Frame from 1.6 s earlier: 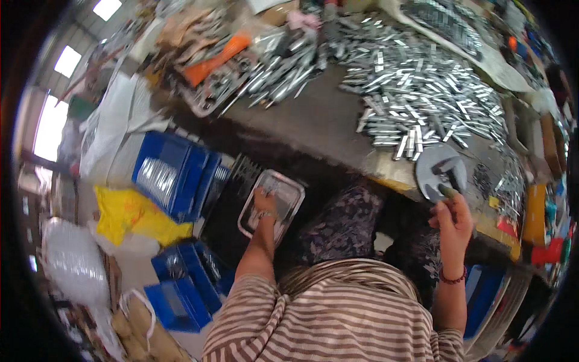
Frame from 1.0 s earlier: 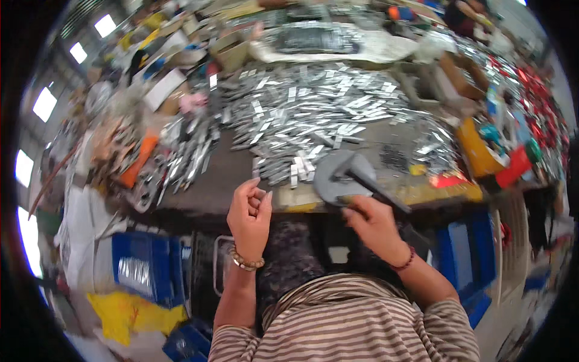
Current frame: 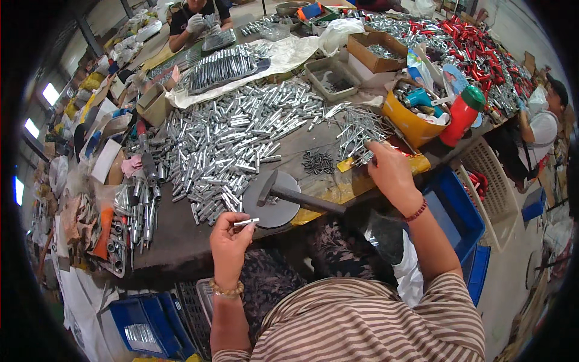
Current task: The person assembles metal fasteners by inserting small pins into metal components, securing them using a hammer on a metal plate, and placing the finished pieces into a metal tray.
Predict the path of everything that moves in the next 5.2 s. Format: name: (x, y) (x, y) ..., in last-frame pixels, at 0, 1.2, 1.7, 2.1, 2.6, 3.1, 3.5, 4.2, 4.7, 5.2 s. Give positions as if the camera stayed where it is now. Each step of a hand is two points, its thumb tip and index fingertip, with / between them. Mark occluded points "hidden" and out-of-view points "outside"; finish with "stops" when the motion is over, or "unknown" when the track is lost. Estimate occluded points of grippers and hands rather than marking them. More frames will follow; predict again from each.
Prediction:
short silver metal socket: (246, 222) (258, 218) (260, 217) (262, 219) (262, 220) (263, 219) (264, 218) (257, 219) (266, 218) (266, 217)
small black pin: hidden hidden hidden hidden hidden (310, 168) (264, 213) (258, 216) (271, 216) hidden
left hand: (250, 224)/(245, 216) (260, 222)/(257, 215) (261, 223)/(259, 214) stops
right hand: (371, 161)/(369, 148) (302, 221)/(301, 212) (301, 220)/(300, 211) (300, 218)/(295, 212) (340, 158)/(341, 156) (316, 170)/(313, 165) (269, 211)/(255, 197) (271, 216)/(262, 207) (308, 200)/(299, 187) (305, 215)/(292, 206)

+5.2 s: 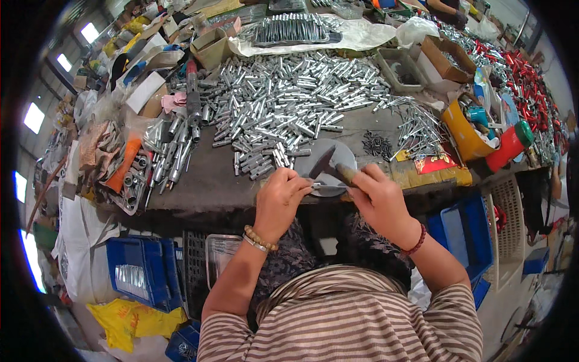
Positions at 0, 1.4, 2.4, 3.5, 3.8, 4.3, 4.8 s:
dark steel hammer: (345, 176) (343, 164) stops
short silver metal socket: (311, 186) (226, 247) hidden hidden hidden hidden hidden
thin silver metal rod: (335, 187) (236, 247) hidden hidden hidden hidden hidden
left hand: (305, 189)/(308, 182) (236, 246)/(227, 244) (203, 234)/(199, 231) (290, 196)/(296, 185) (304, 194)/(307, 181) (306, 190)/(307, 180) (307, 193)/(307, 185)
right hand: (355, 193)/(345, 180) (353, 194)/(349, 176) (346, 200)/(343, 187) (399, 164)/(396, 159) (402, 167)/(398, 160) (348, 196)/(346, 187) (345, 194)/(343, 188)

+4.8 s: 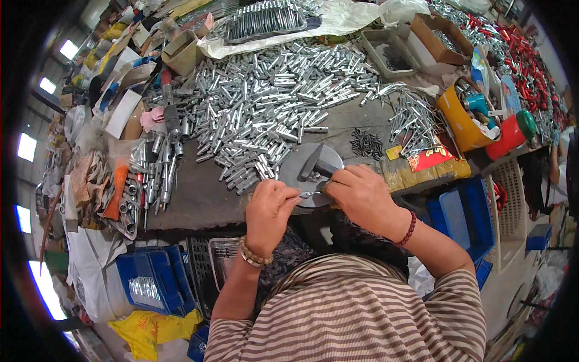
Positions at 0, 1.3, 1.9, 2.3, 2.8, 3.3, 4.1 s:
dark steel hammer: (329, 172) (329, 172) (329, 172) (329, 172) (329, 172) (340, 188) (338, 170)
small black pin: hidden (376, 157) (310, 193) (306, 191) (306, 196) hidden hidden
right hand: (336, 199)/(333, 194) (382, 163)/(388, 157) (320, 195)/(319, 188) (318, 198)/(314, 189) (320, 198)/(317, 187) (353, 202)/(340, 183) (339, 211)/(340, 206)

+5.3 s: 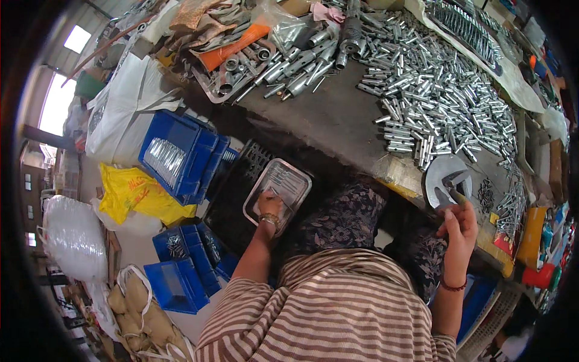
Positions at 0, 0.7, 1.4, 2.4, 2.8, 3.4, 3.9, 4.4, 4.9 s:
dark steel hammer: (455, 192) (455, 192) (460, 200) (468, 195) stops
short silver metal socket: hidden hidden (399, 145) (425, 189) stops
thin silver metal rod: hidden hidden hidden hidden (506, 218) (449, 210) (437, 200) (434, 198) (432, 199)
left hand: (279, 196)/(271, 190) (266, 175)/(267, 176) (401, 164)/(406, 138) (418, 194)/(430, 189) (423, 195)/(427, 187) (419, 194)/(423, 189) stops
right hand: (448, 212)/(452, 194) (436, 211)/(436, 206) (469, 233)/(475, 227) (489, 222)/(489, 217) (504, 221)/(510, 210) (458, 222)/(461, 219) (443, 217)/(446, 213) (443, 215)/(444, 209) (438, 214)/(438, 208)

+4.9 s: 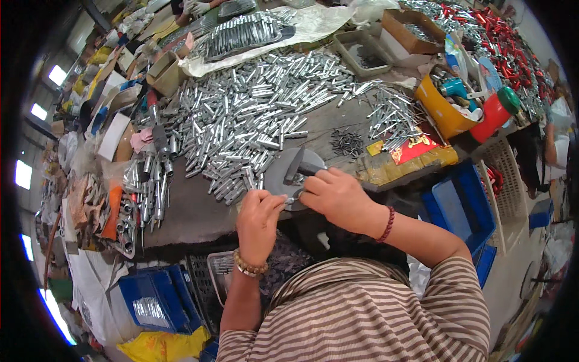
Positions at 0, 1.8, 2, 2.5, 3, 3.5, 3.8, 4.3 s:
dark steel hammer: (311, 168) (311, 168) (311, 168) (311, 168) (311, 168) (323, 184) (314, 198) (304, 174)
thin silver metal rod: (297, 199) (299, 197) hidden hidden hidden (309, 194) (305, 197) (300, 201)
small black pin: hidden (298, 195) (290, 195) (286, 197) (287, 202) hidden hidden hidden
right hand: (314, 203)/(309, 199) (311, 193)/(311, 186) (302, 200)/(299, 194) (298, 205)/(294, 198) (304, 203)/(299, 195) (333, 191)/(320, 175) (332, 205)/(311, 198) (318, 192)/(312, 182)

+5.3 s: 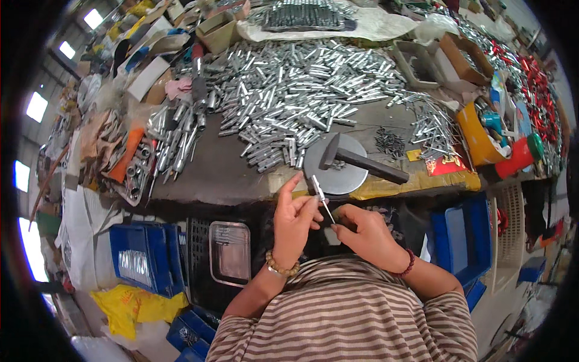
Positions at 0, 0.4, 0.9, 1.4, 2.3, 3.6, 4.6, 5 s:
short silver metal socket: (318, 187) (248, 208) (232, 251) hidden hidden hidden hidden hidden
thin silver metal rod: (328, 212) (270, 227) (244, 251) hidden hidden hidden hidden hidden
short silver metal socket: hidden hidden hidden hidden (290, 160) (323, 183) stops
left hand: (316, 199)/(300, 174) (257, 218)/(241, 206) (238, 249)/(232, 249) (221, 238)/(218, 240) (292, 170)/(291, 156) (317, 186)/(319, 181) (313, 189)/(315, 182) (313, 189)/(315, 182)
right hand: (334, 230)/(337, 222) (352, 196)/(351, 182) (360, 186)/(357, 176) (352, 192)/(347, 185) (415, 161)/(417, 157) (359, 190)/(360, 187) (379, 177)/(380, 171) (403, 161)/(403, 146)

